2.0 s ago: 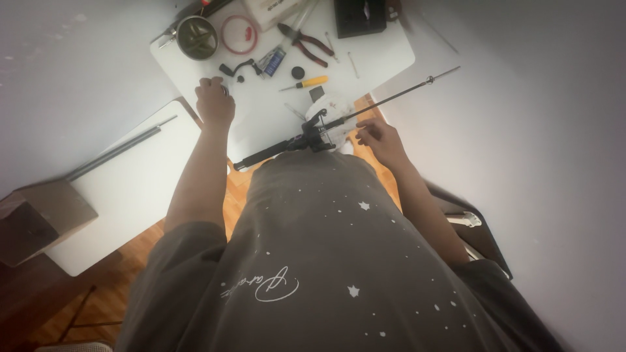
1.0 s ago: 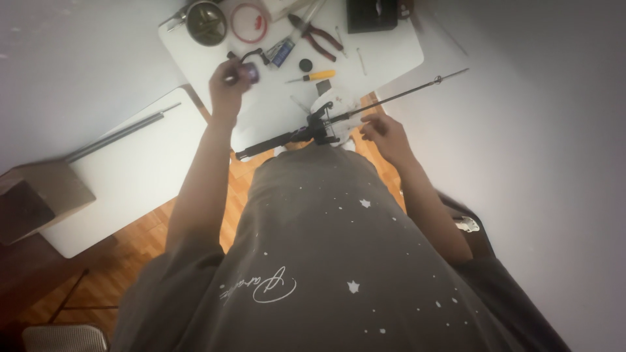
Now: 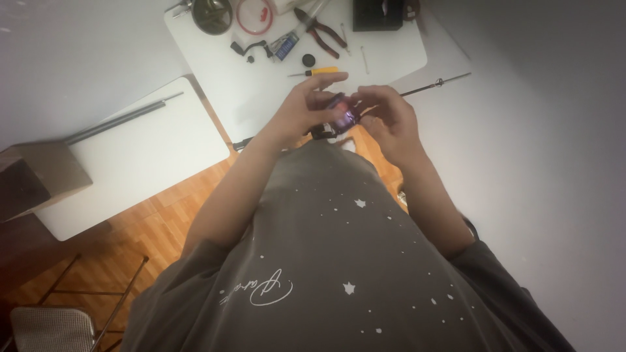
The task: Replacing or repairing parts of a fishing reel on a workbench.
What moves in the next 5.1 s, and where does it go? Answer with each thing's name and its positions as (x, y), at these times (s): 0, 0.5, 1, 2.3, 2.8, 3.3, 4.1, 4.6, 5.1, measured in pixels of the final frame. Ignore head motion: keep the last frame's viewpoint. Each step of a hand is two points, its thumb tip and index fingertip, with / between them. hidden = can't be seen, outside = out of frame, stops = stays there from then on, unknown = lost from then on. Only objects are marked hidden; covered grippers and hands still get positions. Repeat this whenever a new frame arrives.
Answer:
purple reel spool with pink line: (341, 113) (361, 108) (377, 108) (387, 103) (366, 113) (350, 112) (348, 108) (343, 111) (341, 111)
left hand: (337, 112)/(345, 77) (356, 125)/(347, 67) (347, 109)/(348, 103) (346, 93)/(344, 92) (316, 108)/(316, 104) (320, 129)/(316, 98) (321, 125)/(318, 95) stops
right hand: (362, 120)/(360, 93) (354, 128)/(366, 88) (377, 127)/(381, 77) (403, 106)/(385, 89) (367, 109)/(363, 103) (350, 121)/(349, 100) (343, 120)/(340, 100) (341, 124)/(338, 102) (338, 123)/(336, 104)

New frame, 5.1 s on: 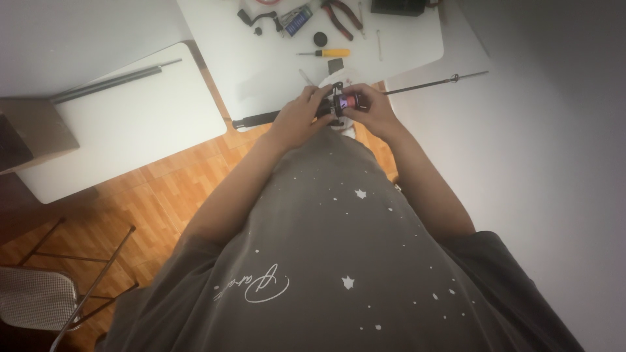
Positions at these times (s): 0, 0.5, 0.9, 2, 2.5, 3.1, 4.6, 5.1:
left hand: (332, 118)/(328, 85) (331, 119)/(329, 85) (332, 121)/(329, 86) (332, 123)/(330, 87) (333, 124)/(333, 89) (339, 117)/(335, 94) stops
right hand: (345, 113)/(344, 93) (346, 102)/(344, 98) (345, 97)/(344, 103) (345, 106)/(346, 99) (345, 93)/(348, 114) (358, 110)/(352, 95) (351, 117)/(345, 124) (350, 96)/(354, 98)

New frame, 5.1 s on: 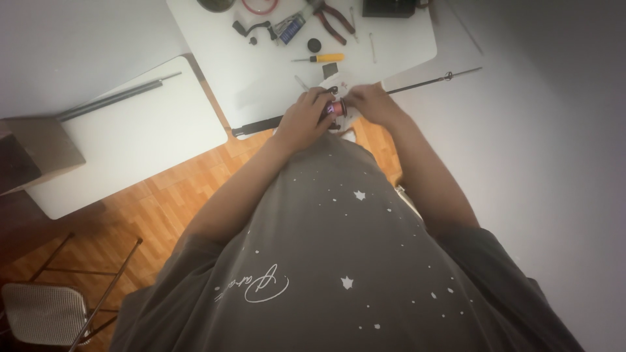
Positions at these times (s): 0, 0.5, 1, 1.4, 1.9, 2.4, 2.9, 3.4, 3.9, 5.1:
purple reel spool with pink line: (336, 109) (337, 109) (335, 108) (337, 110) (335, 110) (348, 99) (348, 99) (348, 99) (348, 99) hidden
round black drag knob: (314, 45) (314, 45) (314, 45) (314, 45) (314, 45) (329, 39) (315, 30) (319, 68) (318, 72) (374, 84)
white cotton swab: (373, 48) (373, 48) (373, 48) (373, 48) hidden hidden hidden hidden (385, 37) (408, 87)
left hand: (332, 117)/(332, 98) (333, 122)/(333, 99) (336, 117)/(338, 100) (335, 118)/(338, 100) (335, 118)/(339, 100) (319, 109)/(307, 79) (310, 88)/(302, 67) (311, 75)/(320, 71) (310, 81)/(320, 78) (358, 93)/(368, 70)
right hand: (347, 99)/(351, 101) (344, 87)/(351, 93) (341, 118)/(345, 118) (350, 133)/(356, 132) (344, 56)/(345, 46) (331, 49)/(333, 36) (317, 46)/(316, 26) (365, 33)/(367, 20) (388, 49)/(392, 44) (403, 86)/(420, 83)

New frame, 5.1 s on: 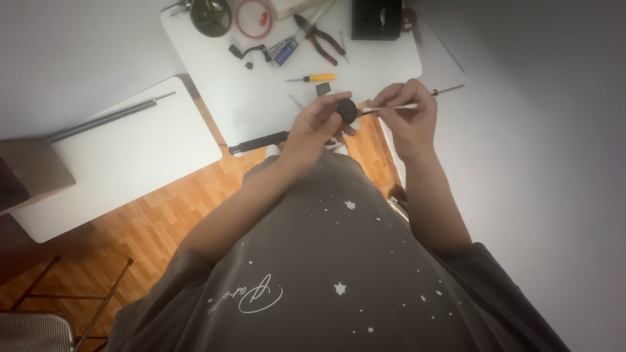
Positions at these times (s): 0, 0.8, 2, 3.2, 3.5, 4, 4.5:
round black drag knob: (346, 110) (344, 113) (339, 116) (342, 113) (341, 111) (338, 110) (333, 110)
white cotton swab: (387, 109) (369, 117) (366, 119) (360, 117) (366, 108) (367, 112) (360, 119)
left hand: (339, 115)/(348, 94) (337, 116)/(348, 98) (344, 132)/(330, 110) (343, 130)/(339, 102) (340, 127)/(343, 98) (338, 126)/(336, 95) (338, 128)/(332, 94)
right hand: (381, 108)/(397, 106) (366, 116)/(378, 118) (365, 119)/(379, 123) (357, 118)/(371, 120) (368, 109)/(381, 112) (367, 113)/(380, 116) (359, 117)/(374, 119)

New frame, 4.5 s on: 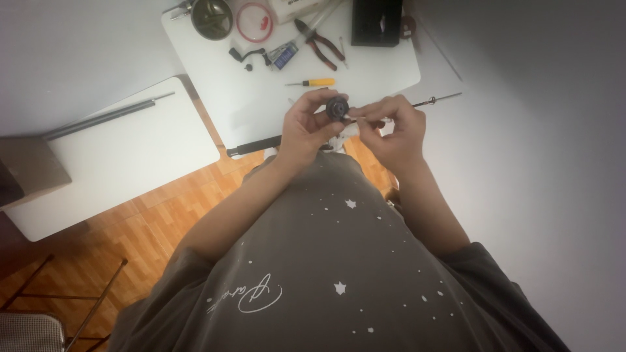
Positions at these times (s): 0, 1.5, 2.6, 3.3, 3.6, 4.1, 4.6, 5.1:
round black drag knob: (336, 109) (349, 120) (354, 122) (353, 122) (346, 115) stops
white cotton swab: (362, 119) (366, 123) (373, 114) (380, 112) (382, 115) (374, 118) (378, 117) (380, 116)
left hand: (340, 127)/(335, 94) (349, 134)/(356, 102) (348, 136)/(357, 103) (351, 138)/(359, 107) (346, 132)/(349, 100) (345, 134)/(345, 102) stops
right hand: (361, 117)/(376, 118) (366, 122)/(382, 122) (373, 111)/(388, 115) (374, 108)/(388, 109) (377, 110)/(393, 114) (370, 117)/(384, 120) (374, 113)/(388, 119) (375, 112)/(392, 116)

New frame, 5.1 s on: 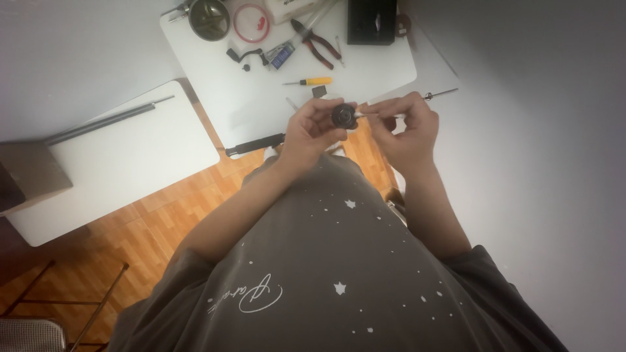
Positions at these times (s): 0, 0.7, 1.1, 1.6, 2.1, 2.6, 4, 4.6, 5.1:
white cotton swab: (377, 115) (379, 113) (366, 120) (372, 115) (378, 114) (369, 121) (361, 128) (375, 114) (377, 112)
left hand: (344, 134)/(341, 104) (345, 133)/(351, 98) (347, 133)/(357, 104) (346, 132)/(354, 102) (341, 126)/(349, 97) (344, 131)/(344, 98) (345, 134)/(344, 101) (343, 130)/(349, 102) (348, 137)/(357, 104)
right hand: (372, 112)/(389, 115) (376, 111)/(391, 116) (366, 118)/(377, 121) (372, 111)/(381, 115) (377, 110)/(389, 114) (369, 121)/(377, 123) (361, 127)/(371, 129) (373, 112)/(381, 115) (375, 112)/(383, 117)

